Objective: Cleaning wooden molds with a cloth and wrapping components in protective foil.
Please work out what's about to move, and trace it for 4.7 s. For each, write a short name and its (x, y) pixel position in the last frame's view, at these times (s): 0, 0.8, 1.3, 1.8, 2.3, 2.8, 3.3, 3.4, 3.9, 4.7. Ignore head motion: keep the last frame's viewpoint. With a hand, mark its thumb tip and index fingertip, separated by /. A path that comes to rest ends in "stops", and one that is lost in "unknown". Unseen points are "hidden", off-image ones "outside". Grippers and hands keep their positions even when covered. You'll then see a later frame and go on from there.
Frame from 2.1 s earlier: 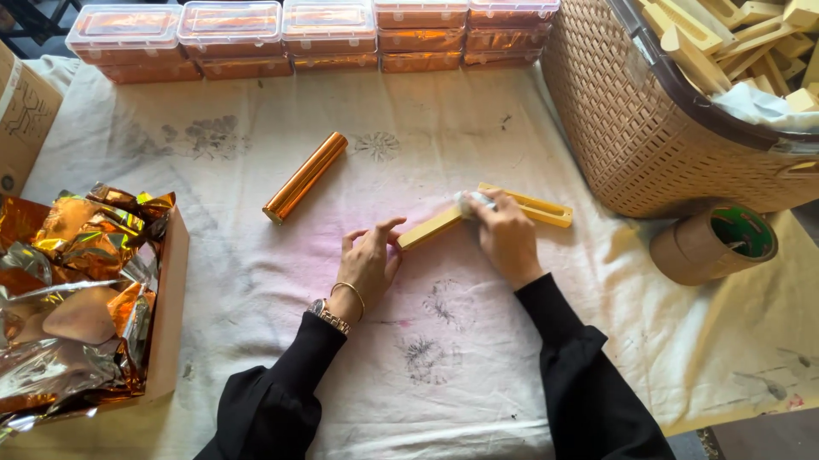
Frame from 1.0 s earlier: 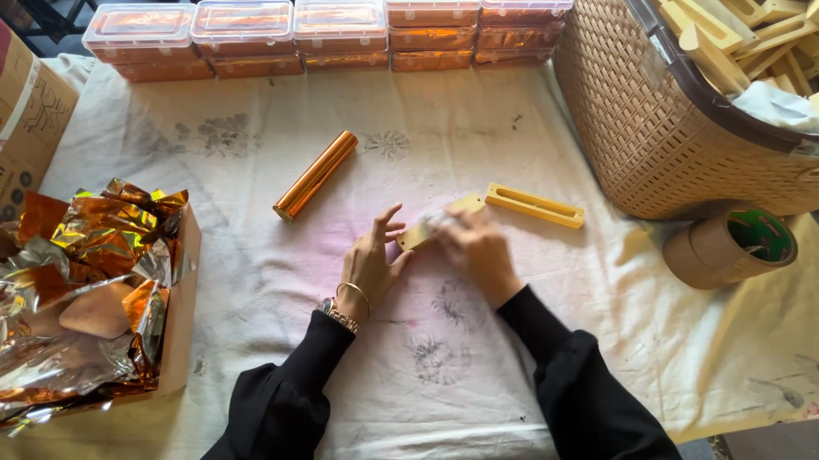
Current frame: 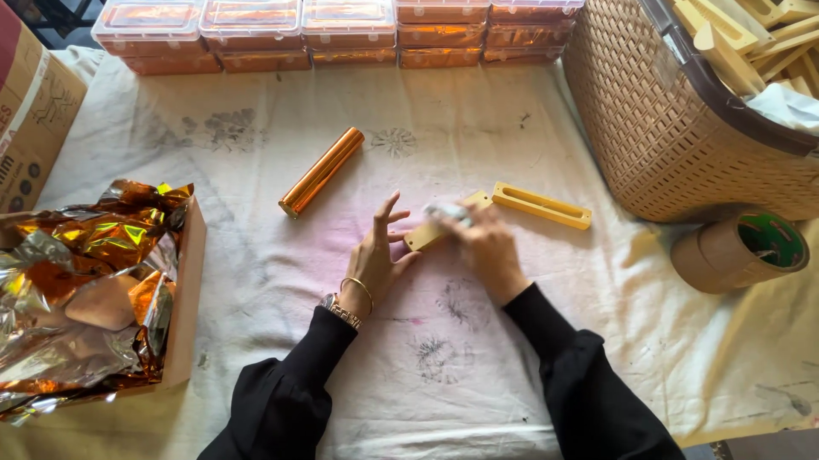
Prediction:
crumpled white cleaning cloth: (447, 212) (453, 216) (451, 216) (453, 216) (450, 217) (454, 217) (455, 211) (428, 231) (419, 234) (472, 204)
left hand: (420, 256)/(392, 194) (414, 249)/(403, 226) (414, 246)/(408, 230) (415, 242)/(398, 228) (417, 246)/(402, 229) (418, 248)/(403, 231) (415, 247)/(410, 226) (411, 246)/(408, 220) (412, 245)/(406, 209) (412, 244)/(409, 211)
right hand: (456, 227)/(440, 213) (454, 229)/(449, 217) (458, 231)/(448, 218) (456, 230)/(450, 220) (459, 229)/(445, 218) (462, 229)/(450, 219) (466, 226)/(452, 211) (447, 237)/(432, 223) (437, 243)/(424, 229) (479, 221)/(464, 209)

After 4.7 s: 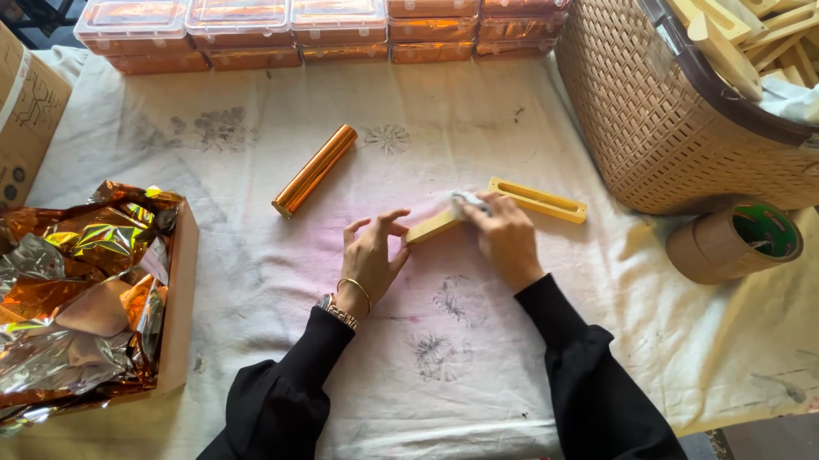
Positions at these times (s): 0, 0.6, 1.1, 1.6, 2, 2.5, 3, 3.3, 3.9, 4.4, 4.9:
slotted wooden mold half: (539, 201) (539, 201) (539, 201) (539, 201) (539, 201) (539, 201) (539, 201) (539, 201) (530, 197) (544, 172) (457, 210)
crumpled white cleaning cloth: (467, 202) (454, 228) (470, 218) (482, 211) (458, 219) (437, 218) (439, 222) (439, 221) (563, 166) (572, 175) (572, 175)
left hand: (408, 243)/(404, 210) (425, 262)/(410, 241) (416, 253)/(405, 232) (415, 251)/(406, 229) (415, 251)/(404, 230) (416, 250)/(400, 230) (416, 249)/(402, 228) (414, 251)/(406, 226) (403, 239)/(404, 212) (402, 239)/(405, 212) (403, 244)/(395, 201)
right hand: (475, 218)/(459, 206) (456, 232)/(458, 229) (466, 228)/(466, 220) (478, 221)/(477, 217) (463, 231)/(459, 222) (454, 229)/(438, 216) (454, 235)/(442, 224) (451, 238)/(443, 226) (532, 194)/(536, 165) (525, 188)/(557, 154) (489, 219)/(487, 189)

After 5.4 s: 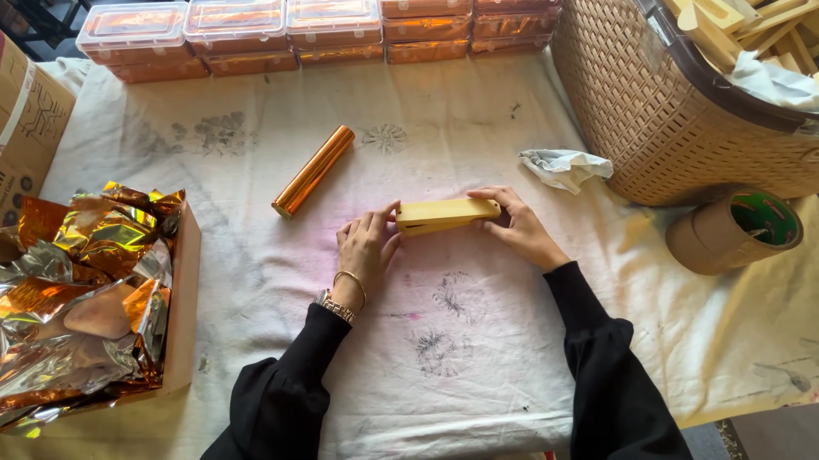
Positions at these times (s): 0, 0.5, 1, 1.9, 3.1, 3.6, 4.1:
right hand: (480, 226)/(470, 192) (479, 227)/(468, 193) (496, 221)/(489, 191) (495, 222)/(490, 190) (483, 231)/(483, 186) (484, 229)/(484, 188) (477, 233)/(477, 191)

